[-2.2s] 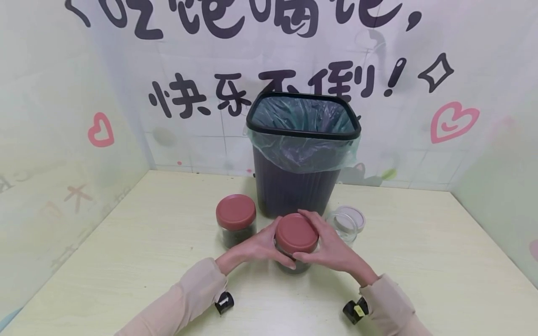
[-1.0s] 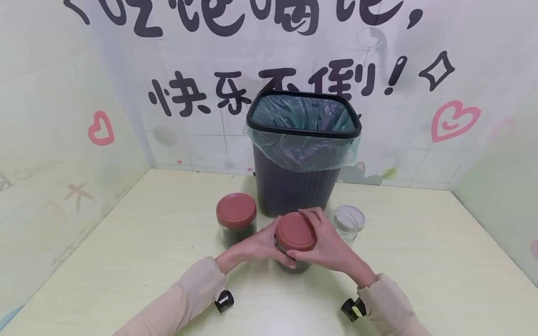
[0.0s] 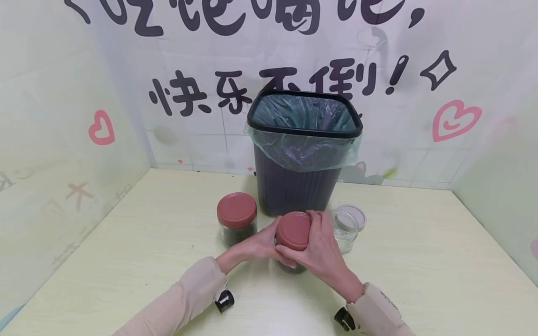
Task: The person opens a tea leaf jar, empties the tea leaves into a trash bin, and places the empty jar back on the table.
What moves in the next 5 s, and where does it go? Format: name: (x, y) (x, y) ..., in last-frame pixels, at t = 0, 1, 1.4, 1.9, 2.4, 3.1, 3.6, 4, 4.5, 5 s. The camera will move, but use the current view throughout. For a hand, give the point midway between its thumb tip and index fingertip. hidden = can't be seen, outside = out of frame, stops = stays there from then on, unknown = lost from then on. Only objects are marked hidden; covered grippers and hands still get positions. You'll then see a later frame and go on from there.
large glass tea jar: (293, 260) (294, 260) (293, 260) (295, 258) (294, 246) stops
red jar lid: (296, 230) (296, 230) (296, 229) (297, 229) (318, 225) (351, 258) (338, 265) (334, 260) (331, 256) (330, 256)
right hand: (286, 229) (287, 227) (286, 228) (287, 228) (306, 223) (342, 260) (329, 270) (327, 266) (322, 261) (322, 259)

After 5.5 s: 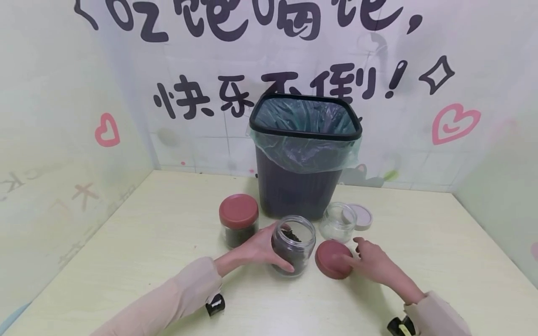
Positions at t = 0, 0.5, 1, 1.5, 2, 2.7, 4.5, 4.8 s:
large glass tea jar: (293, 245) (288, 219) (236, 164) (220, 103) (248, 79) (273, 84) (293, 85) (293, 83)
left hand: (285, 247) (280, 222) (235, 165) (214, 107) (235, 84) (261, 82) (285, 82) (289, 80)
right hand: (339, 247) (349, 203) (359, 144) (345, 119) (334, 118) (338, 125) stops

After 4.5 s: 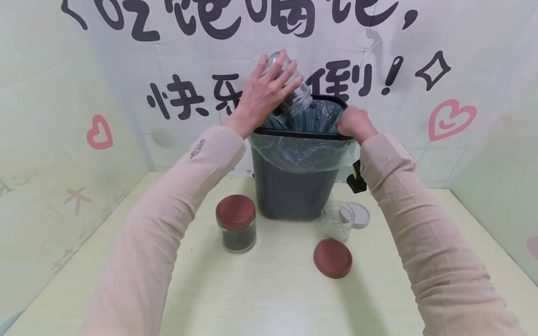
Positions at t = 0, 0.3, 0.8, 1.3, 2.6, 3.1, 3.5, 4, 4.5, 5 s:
large glass tea jar: (288, 83) (287, 81) (288, 85) (289, 89) (287, 91) (287, 93) (284, 90) (290, 95) (288, 93) (289, 82)
left hand: (279, 80) (283, 78) (286, 82) (286, 85) (280, 84) (275, 89) (274, 87) (284, 98) (283, 97) (290, 77)

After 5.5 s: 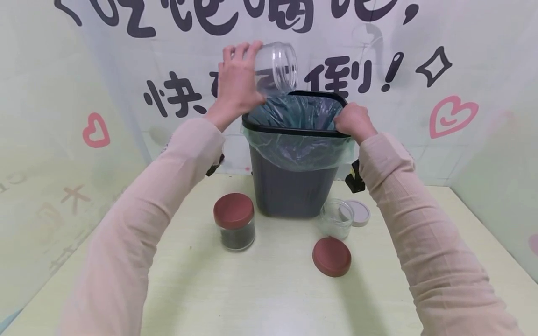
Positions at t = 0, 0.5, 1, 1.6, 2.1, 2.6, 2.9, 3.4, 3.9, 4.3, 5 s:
large glass tea jar: (267, 70) (237, 72) (213, 95) (230, 162) (279, 209) (289, 227) (292, 229) (294, 231) (298, 229) (303, 226) (316, 224)
left hand: (256, 71) (231, 75) (212, 97) (228, 162) (273, 213) (281, 229) (283, 232) (284, 233) (288, 232) (290, 231) (302, 229)

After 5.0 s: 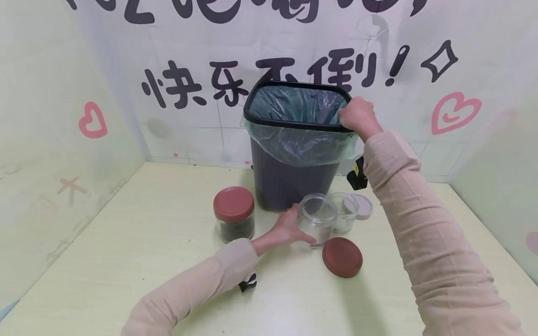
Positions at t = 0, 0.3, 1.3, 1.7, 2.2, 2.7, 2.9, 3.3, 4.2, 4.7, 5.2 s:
large glass tea jar: (316, 219) (322, 218) stops
glass tea jar with red lid: (235, 215) (235, 215) (235, 215) (235, 215) (235, 215) (235, 215) (235, 215) (235, 215) (235, 216) (242, 220) (262, 228)
left hand: (302, 225) (306, 225) (311, 221) (308, 219) (306, 211) (285, 238) (271, 247) (227, 247) (225, 216) (235, 217) (254, 226)
right hand: (339, 115) (337, 115) (339, 115) (338, 110) (354, 101) (353, 164) (350, 193) (321, 235) (243, 215) (241, 215) (257, 223)

